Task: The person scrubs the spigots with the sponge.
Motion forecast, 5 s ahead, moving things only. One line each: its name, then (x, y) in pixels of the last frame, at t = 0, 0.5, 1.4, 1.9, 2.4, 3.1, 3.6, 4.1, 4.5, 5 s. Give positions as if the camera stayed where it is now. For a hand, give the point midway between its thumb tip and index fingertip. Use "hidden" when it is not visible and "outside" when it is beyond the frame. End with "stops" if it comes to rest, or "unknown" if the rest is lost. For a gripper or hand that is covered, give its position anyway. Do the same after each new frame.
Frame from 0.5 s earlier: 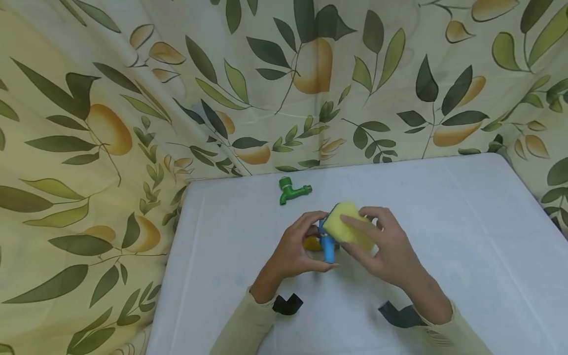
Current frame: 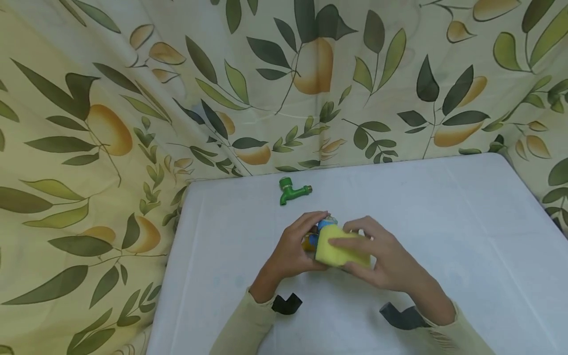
yellow sponge: (342, 248) (344, 241) (342, 253) (349, 234) (353, 229) (349, 232) (344, 235) (339, 237) (335, 250) (352, 227)
blue spigot: (319, 235) (318, 241) (319, 235) (323, 242) (326, 236) (326, 243) (322, 240) (321, 245) (326, 219) (326, 236)
left hand: (342, 238) (342, 240) (341, 240) (341, 234) (339, 231) (330, 241) (332, 235) stops
right hand: (349, 249) (351, 239) (348, 249) (351, 237) (357, 230) (356, 230) (356, 229) (347, 234) (339, 248) (351, 234)

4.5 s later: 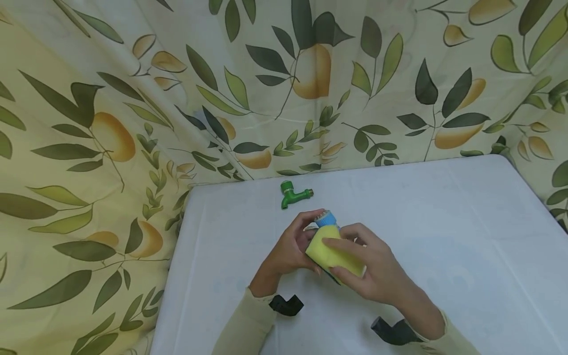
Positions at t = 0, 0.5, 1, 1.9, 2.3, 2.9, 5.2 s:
yellow sponge: (335, 253) (352, 230) (352, 226) (349, 233) (363, 221) (366, 221) hidden
blue spigot: (326, 222) (326, 239) (330, 244) (323, 238) (321, 221) (317, 213) (318, 221)
left hand: (331, 236) (329, 237) (333, 243) (326, 235) (316, 218) (309, 213) (314, 220)
right hand: (339, 252) (351, 237) (351, 232) (356, 231) (365, 225) (375, 218) unknown

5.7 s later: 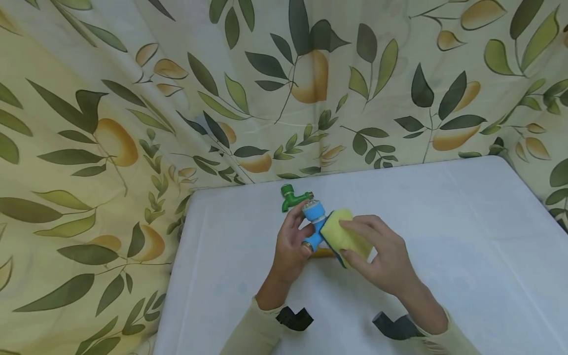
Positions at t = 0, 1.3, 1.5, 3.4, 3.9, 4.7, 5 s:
yellow sponge: (345, 237) (358, 228) (360, 224) hidden hidden (350, 223) (347, 220)
blue spigot: (316, 226) (328, 250) (329, 250) (321, 230) (322, 230) (325, 235) (326, 235)
left hand: (322, 222) (351, 253) (352, 253) (331, 226) (333, 227) (338, 235) (347, 243)

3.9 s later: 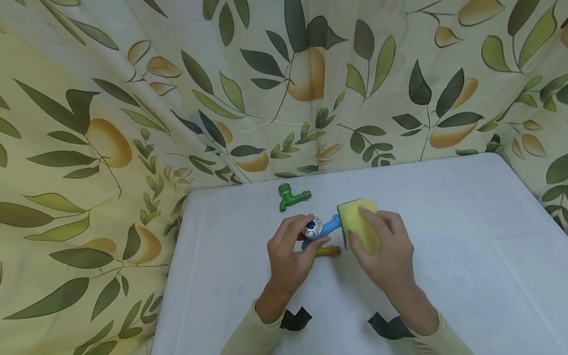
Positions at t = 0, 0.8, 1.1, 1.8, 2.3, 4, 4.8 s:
yellow sponge: hidden (348, 223) (345, 219) (341, 224) (363, 216) (351, 224) (379, 224)
blue spigot: (320, 230) (323, 235) (324, 235) (318, 238) (315, 224) (314, 232) (309, 214)
left hand: (331, 227) (336, 235) (345, 243) (353, 250) (319, 220) (318, 219) (313, 203)

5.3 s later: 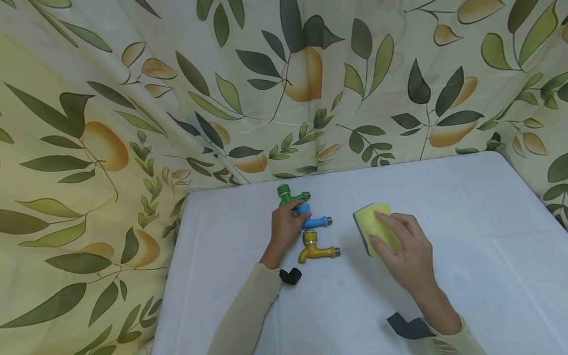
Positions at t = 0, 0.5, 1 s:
left hand: (318, 207) (313, 205) (294, 197)

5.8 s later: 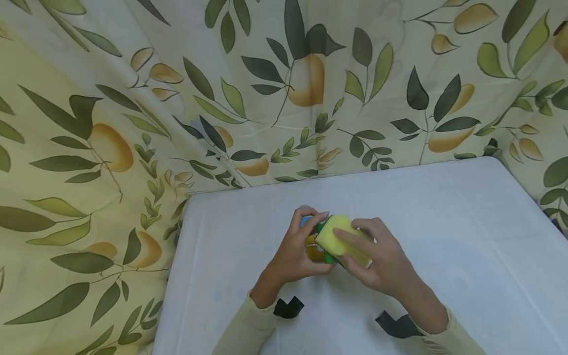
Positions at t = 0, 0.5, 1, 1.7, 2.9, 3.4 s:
yellow sponge: hidden (345, 239) (349, 235) hidden (364, 231) (361, 231)
green spigot: (324, 247) (329, 254) (330, 251) (327, 230) (317, 236) (316, 222)
left hand: (342, 238) (345, 245) (345, 244) (345, 244) (324, 231) (321, 217)

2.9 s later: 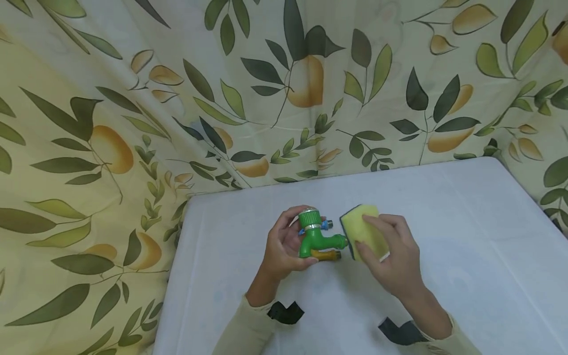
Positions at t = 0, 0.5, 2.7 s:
green spigot: (317, 237) (316, 223) (321, 221)
left hand: (323, 232) (321, 217) (328, 222)

